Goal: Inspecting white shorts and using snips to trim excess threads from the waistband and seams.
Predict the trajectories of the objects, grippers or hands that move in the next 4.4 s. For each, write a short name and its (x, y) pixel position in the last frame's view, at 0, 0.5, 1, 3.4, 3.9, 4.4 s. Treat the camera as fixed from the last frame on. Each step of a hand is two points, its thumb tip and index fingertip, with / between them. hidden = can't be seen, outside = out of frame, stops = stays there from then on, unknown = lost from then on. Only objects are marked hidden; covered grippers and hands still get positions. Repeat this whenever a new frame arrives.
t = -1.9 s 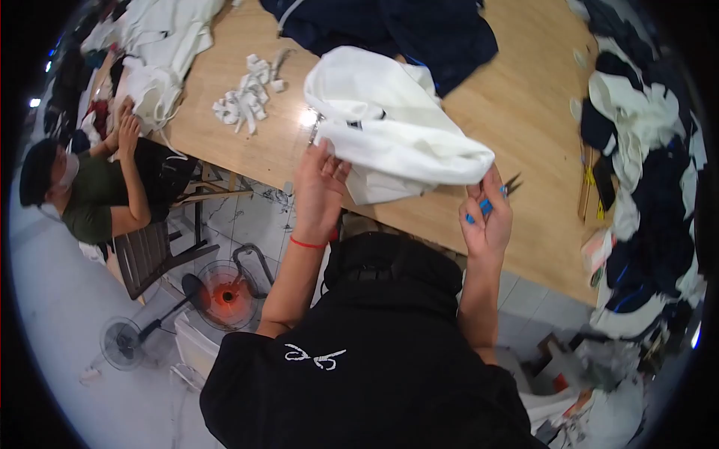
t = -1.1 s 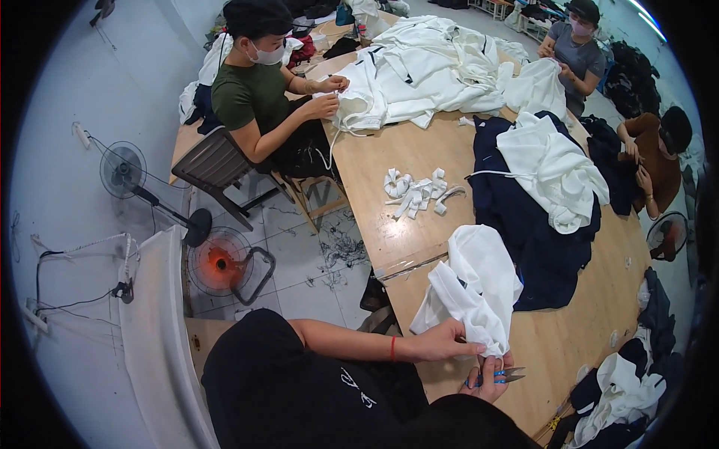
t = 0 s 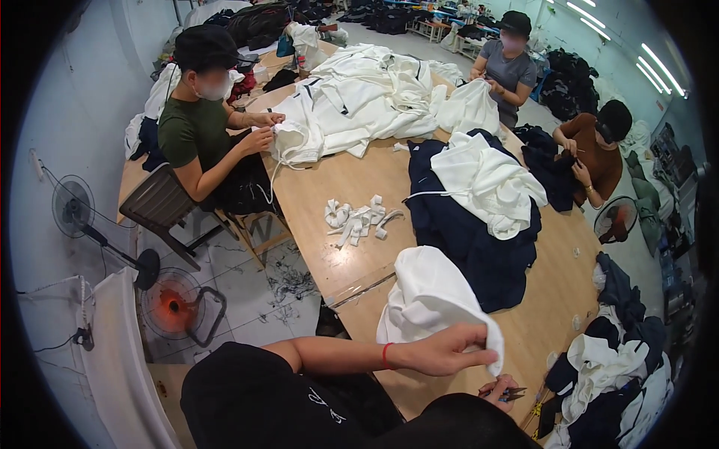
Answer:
white shorts with navy side stripes: (433, 301) (433, 324) stops
blue thread snips: (506, 393) (489, 375) (492, 363) hidden (489, 365) hidden
left hand: (492, 358)/(497, 356) (426, 263)/(422, 252) (427, 314)/(426, 291) unknown
right hand: (507, 375)/(503, 376) (481, 366)/(484, 362) (490, 355)/(488, 354) unknown

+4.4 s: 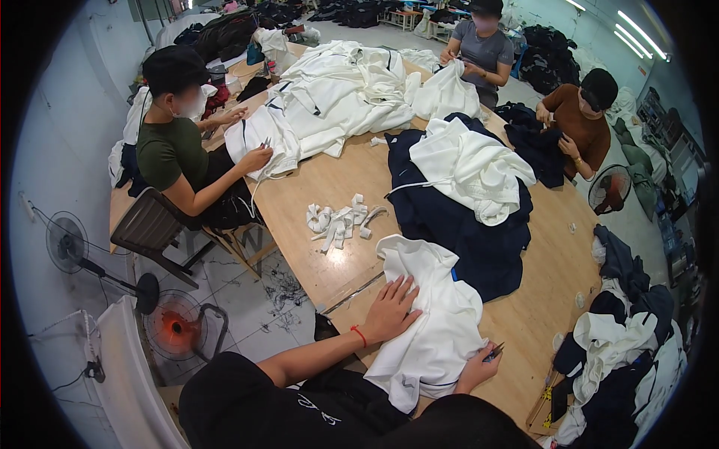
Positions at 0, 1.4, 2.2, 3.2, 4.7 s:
blue thread snips: hidden hidden (459, 395) (486, 410) (485, 388)
left hand: (419, 311)/(417, 288) (378, 356)/(385, 349) (386, 329)/(387, 320) (383, 303)/(395, 311) (422, 359)/(427, 353)

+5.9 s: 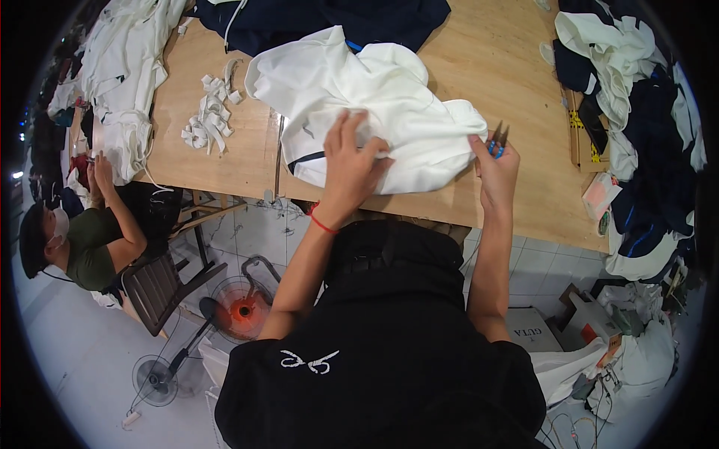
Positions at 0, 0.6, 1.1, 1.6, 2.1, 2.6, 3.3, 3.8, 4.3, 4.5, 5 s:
white shorts with navy side stripes: (371, 112) (378, 127) (379, 132) (371, 136) (385, 149) (381, 158) (389, 147) (389, 159) (385, 155) (387, 150) (380, 143)
blue thread snips: (497, 144) (543, 164) (520, 144) stops
left hand: (385, 160)/(382, 145) (251, 133)/(248, 128) (372, 94)/(356, 74) (329, 162)/(321, 149) (255, 141)/(274, 130) (237, 143)/(250, 138) (230, 146)/(278, 121) (217, 149)/(262, 124) (237, 178)/(266, 133) (258, 175)/(284, 127) (333, 196)/(359, 127)
right hand: (473, 134)/(479, 137) (536, 163)/(543, 155) (491, 143)/(501, 129) (458, 151)/(463, 143) (533, 162)/(514, 145) (547, 169)/(528, 154) (551, 162)/(543, 145) (557, 166)/(546, 155) (543, 193)/(533, 142) (536, 188)/(528, 128) (395, 158)/(390, 132)

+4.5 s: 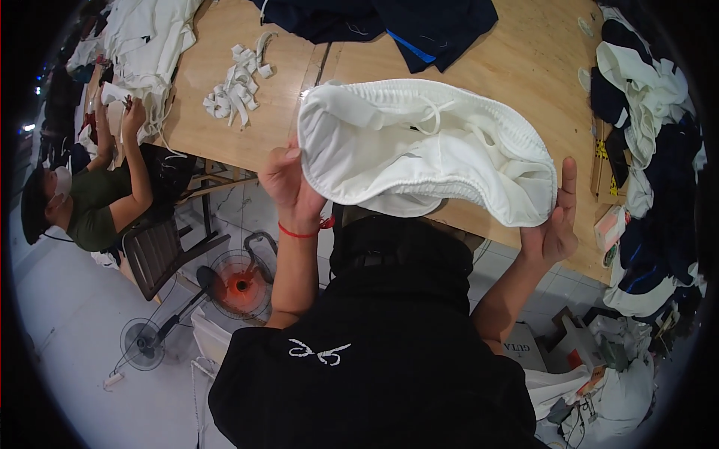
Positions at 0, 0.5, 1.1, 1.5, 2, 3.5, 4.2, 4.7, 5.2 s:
white shorts with navy side stripes: (425, 152) (417, 143) (426, 161) (447, 163) (442, 147) (449, 166) (442, 171) (442, 162) (436, 178)
left hand: (285, 156)/(319, 109) (363, 190)/(398, 123) (384, 221)/(386, 104) (424, 181)/(427, 134) (425, 177)/(404, 116) (440, 162)/(457, 149) (431, 206)/(429, 211) (393, 152)/(420, 137) (404, 187)/(403, 152)
right hand: (560, 215)/(561, 154) (429, 161)/(428, 133) (494, 153)/(494, 136) (454, 202)/(452, 181) (391, 219)/(383, 176) (501, 170)/(508, 162) (500, 160)/(489, 169) (500, 188)/(497, 177) (452, 243)/(443, 226)

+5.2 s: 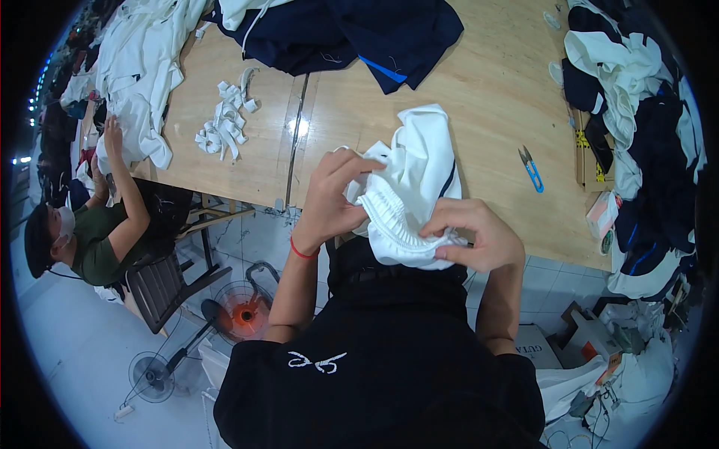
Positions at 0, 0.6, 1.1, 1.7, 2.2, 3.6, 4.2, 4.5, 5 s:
white shorts with navy side stripes: (413, 191) (420, 181) (400, 178) (404, 141) (387, 66) (396, 118) stops
left hand: (385, 203)/(380, 171) (370, 186)/(367, 161) (344, 152)/(343, 140) (300, 139)/(308, 114) (189, 93)/(140, 54) (343, 123)/(341, 111) (323, 125)/(318, 114) (321, 139)/(313, 134) (375, 62)/(375, 42)
right hand: (437, 251)/(426, 236) (482, 192)/(502, 194) (476, 263)/(482, 235) (531, 177)/(531, 174) (661, 164)/(662, 157) (405, 184)/(409, 154) (404, 182)/(416, 150) (405, 182)/(415, 153) (410, 182)/(417, 158)

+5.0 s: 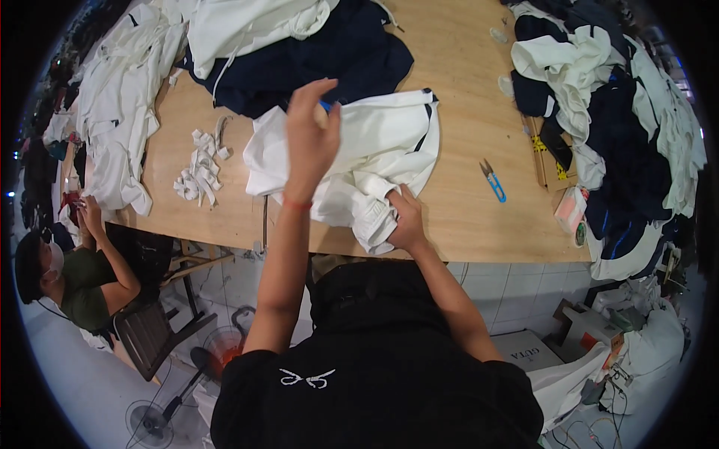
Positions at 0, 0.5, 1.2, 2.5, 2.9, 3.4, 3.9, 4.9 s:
white shorts with navy side stripes: (354, 159) (334, 173) (666, 303) hidden hidden hidden hidden hidden
left hand: (326, 107)/(324, 89) (232, 178)/(233, 168) (265, 141)/(269, 129) (399, 151)/(401, 133) (395, 151)/(395, 133) (395, 150)/(394, 132) (408, 176)/(404, 144) (393, 189)/(390, 160)
right hand: (372, 213)/(376, 189) (367, 216)/(372, 198) (644, 332)/(649, 329) unknown

